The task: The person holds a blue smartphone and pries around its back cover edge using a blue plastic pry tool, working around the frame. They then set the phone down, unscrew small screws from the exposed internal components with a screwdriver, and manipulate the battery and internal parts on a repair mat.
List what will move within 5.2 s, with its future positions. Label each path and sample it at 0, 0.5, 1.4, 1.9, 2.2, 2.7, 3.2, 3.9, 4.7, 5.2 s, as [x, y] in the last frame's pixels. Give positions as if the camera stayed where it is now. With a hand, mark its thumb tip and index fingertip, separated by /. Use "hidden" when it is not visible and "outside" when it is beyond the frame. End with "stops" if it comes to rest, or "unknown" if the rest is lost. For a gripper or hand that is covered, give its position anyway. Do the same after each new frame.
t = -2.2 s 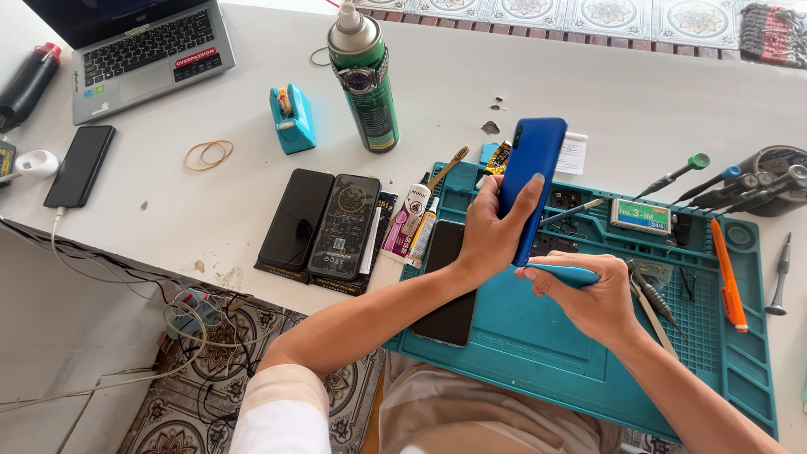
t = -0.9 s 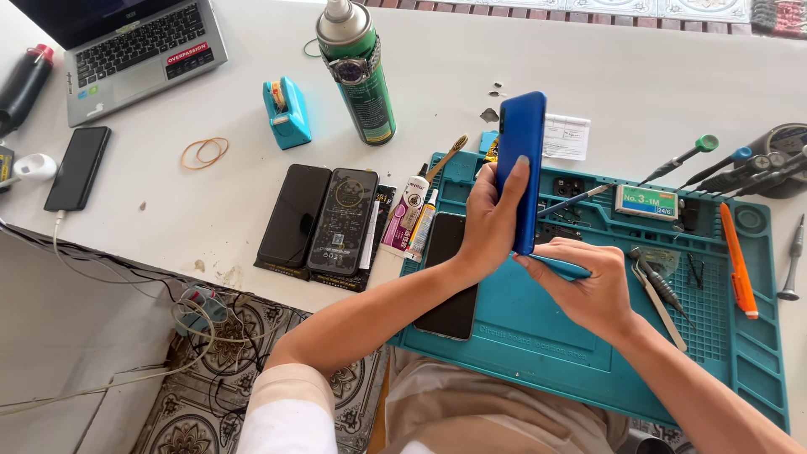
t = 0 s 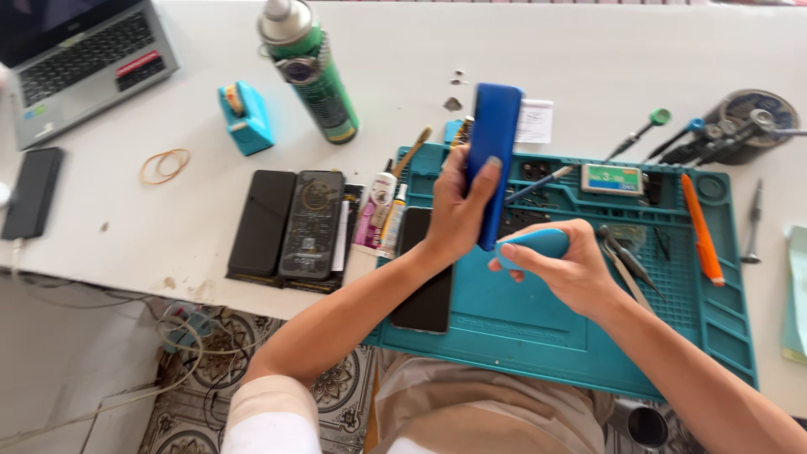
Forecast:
blue smartphone: [493, 164] [519, 166] [522, 179] [485, 154] [485, 154] [479, 152] [484, 152] [468, 145] [486, 154] [500, 160]
left hand: [493, 165]/[492, 160] [517, 186]/[502, 172] [520, 183]/[506, 188] [480, 151]/[484, 168] [482, 152]/[485, 165] [486, 155]/[478, 161] [496, 155]/[478, 159] [463, 145]/[467, 158] [488, 154]/[479, 165] [499, 156]/[493, 169]
right hand: [508, 251]/[500, 251] [501, 253]/[495, 254] [500, 261]/[494, 263] [545, 232]/[495, 220] [515, 250]/[502, 219] [514, 246]/[500, 251] [508, 248]/[503, 251] [506, 246]/[493, 231] [511, 248]/[508, 258] [505, 256]/[498, 261]

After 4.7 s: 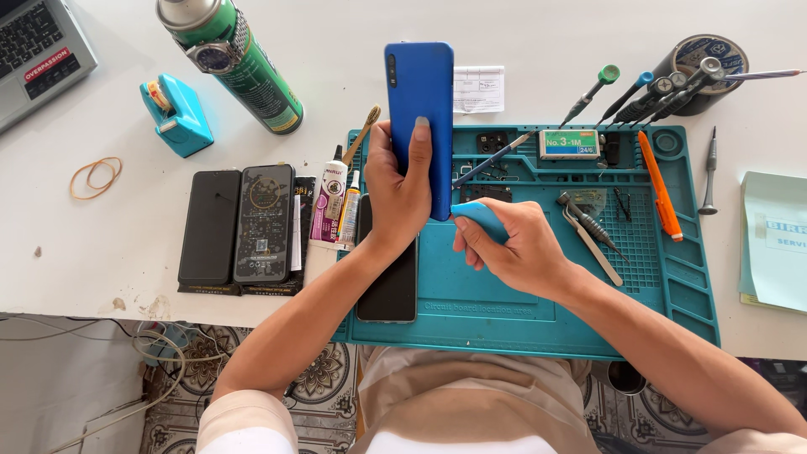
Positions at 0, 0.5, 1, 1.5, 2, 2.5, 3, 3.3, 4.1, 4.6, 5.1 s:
blue smartphone: [421, 129] [436, 133] [448, 134] [458, 138] [448, 131] [417, 136] [435, 153] [427, 149] [433, 152] [403, 140] [406, 139]
blue plastic pry tool: [479, 219] [476, 224] [469, 224] [470, 229] [452, 238] [475, 212] [480, 224] [477, 228] [466, 237] [455, 224] [443, 223]
left hand: [422, 128]/[417, 140] [432, 129]/[431, 144] [436, 127]/[428, 143] [447, 138]/[434, 149] [439, 133]/[431, 147] [426, 137]/[430, 136] [443, 153]/[447, 147] [435, 148]/[439, 145] [450, 154]/[432, 157] [415, 137]/[414, 152] [426, 147]/[427, 154]
right hand: [457, 226]/[456, 237] [452, 235]/[447, 241] [448, 229]/[441, 236] [444, 236]/[436, 242] [424, 243]/[419, 240] [475, 213]/[454, 197] [467, 217]/[467, 215] [464, 222]/[464, 219] [446, 234]/[458, 238] [440, 234]/[454, 223] [435, 227]/[445, 216]

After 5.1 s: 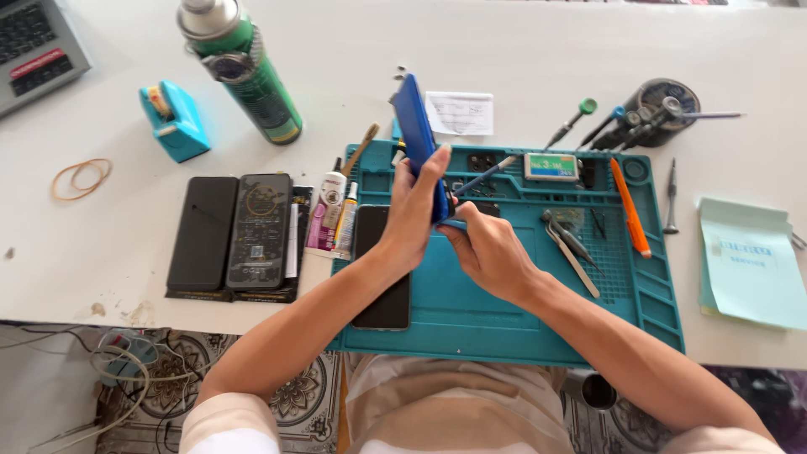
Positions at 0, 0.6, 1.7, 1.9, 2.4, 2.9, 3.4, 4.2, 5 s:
blue smartphone: [420, 148] [424, 150] [408, 126] [409, 130] [412, 146] [419, 156] [416, 158] [407, 159] [399, 160]
blue plastic pry tool: [451, 226] [457, 222] [474, 214] [466, 244] [494, 200] [497, 207] [496, 208] [459, 225] hidden
left hand: [441, 155]/[437, 163] [430, 144]/[441, 162] [390, 117]/[443, 118] [375, 118]/[439, 118] [386, 118]/[430, 141] [424, 127]/[431, 151] [426, 126]/[430, 152] [423, 140]/[419, 160] [410, 142]/[408, 163]
right hand: [444, 230]/[454, 220] [450, 229]/[456, 219] [481, 202]/[485, 196] [466, 226]/[475, 209] [496, 200]/[506, 192] [483, 210]/[491, 197] [483, 210]/[490, 198] [451, 232]/[451, 220] [450, 237]/[438, 220]

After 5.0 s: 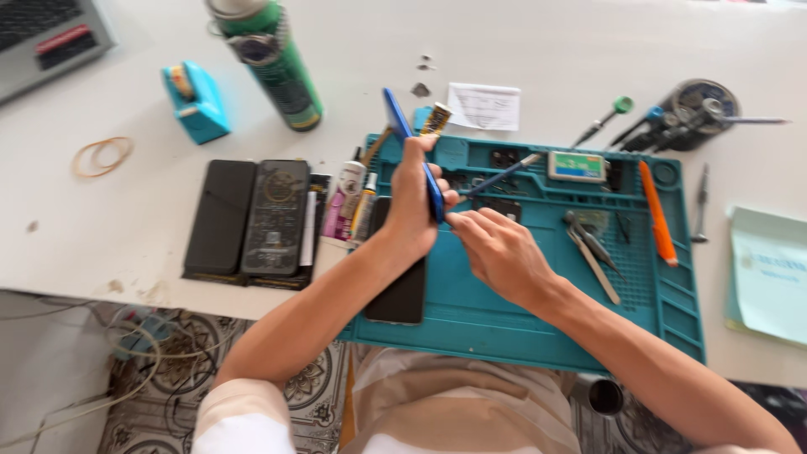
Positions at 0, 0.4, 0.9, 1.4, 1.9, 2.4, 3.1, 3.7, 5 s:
blue smartphone: [415, 155] [415, 155] [422, 160] [444, 161] [453, 148] [469, 147] [459, 137] [467, 145] [478, 175]
blue plastic pry tool: hidden hidden hidden hidden [502, 206] [525, 211] [532, 210] [536, 204] [559, 193]
left hand: [427, 137]/[424, 159] [417, 128]/[420, 161] [420, 129]/[435, 164] [438, 134]/[469, 167] [445, 130]/[476, 144] [468, 123]/[492, 149] [459, 117]/[480, 132] [490, 151]/[491, 147] [497, 197]/[491, 178]
right hand: [464, 238]/[452, 220] [469, 234]/[453, 210] [471, 228]/[451, 210] [471, 222]/[463, 221] [503, 221]/[485, 194] [519, 218]/[509, 188] [530, 204]/[526, 205] [523, 205]/[525, 195] [545, 199]/[549, 192]

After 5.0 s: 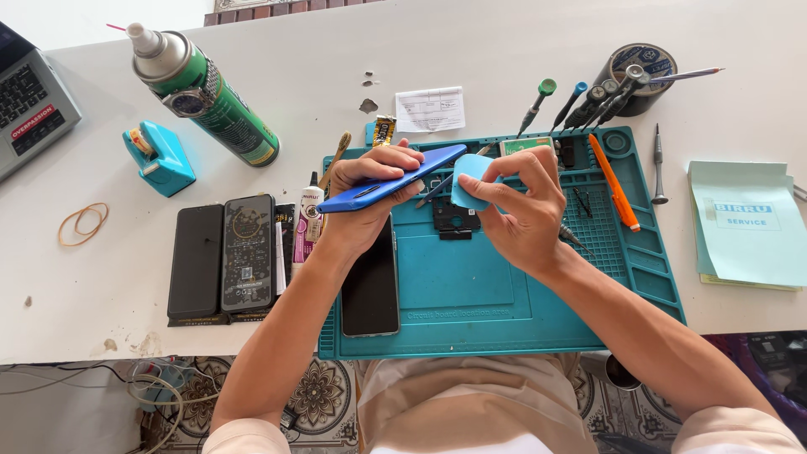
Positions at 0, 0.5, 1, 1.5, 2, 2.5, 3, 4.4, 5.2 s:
blue smartphone: [391, 179] [393, 182] [407, 184] [413, 196] [415, 202] [403, 183] [399, 183] [427, 230] [397, 186]
blue plastic pry tool: [473, 182] [476, 179] [474, 190] [471, 205] [464, 212] [472, 196] [463, 215] [464, 242] [454, 188]
left hand: [416, 196]/[402, 180] [418, 197]/[404, 181] [438, 195]/[443, 170] [447, 205]/[447, 188] [452, 215]/[451, 192] [396, 172]/[418, 162] [343, 154]/[407, 165] [444, 211]/[467, 227] [402, 151]/[410, 153]
right hand: [464, 189]/[460, 183] [466, 185]/[465, 179] [466, 184]/[474, 182] [468, 195]/[472, 198] [454, 200]/[463, 203] [455, 198]/[473, 194] [447, 204]/[459, 199] [442, 223]/[457, 208] [457, 226]/[438, 163]

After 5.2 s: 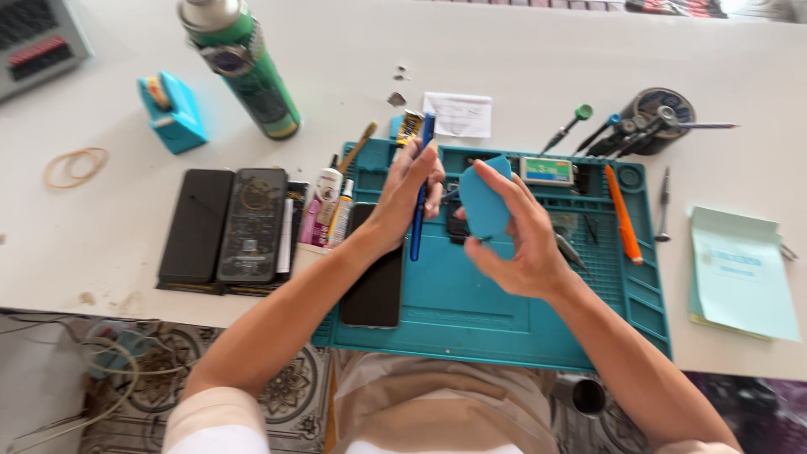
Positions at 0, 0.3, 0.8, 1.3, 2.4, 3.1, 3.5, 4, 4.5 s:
blue smartphone: [421, 187] [434, 188] [438, 202] [428, 202] [427, 201] [424, 196] [423, 194] stops
blue plastic pry tool: [485, 198] [481, 208] [487, 214] [476, 220] [476, 218] [468, 221] stops
left hand: [435, 152]/[438, 157] [455, 182]/[445, 145] [450, 194]/[444, 162] [438, 181]/[434, 175] [451, 183]/[439, 175] [446, 174]/[433, 171] [439, 163]/[430, 168] [427, 153]/[426, 161] [420, 148]/[423, 161]
right hand: [481, 235]/[476, 170] [460, 216]/[469, 171] [474, 217]/[478, 218] [460, 229]/[460, 224] [458, 226]/[465, 231] [449, 230]/[457, 231] [447, 230]/[455, 231] [446, 234]/[456, 234] [446, 238]/[460, 237]

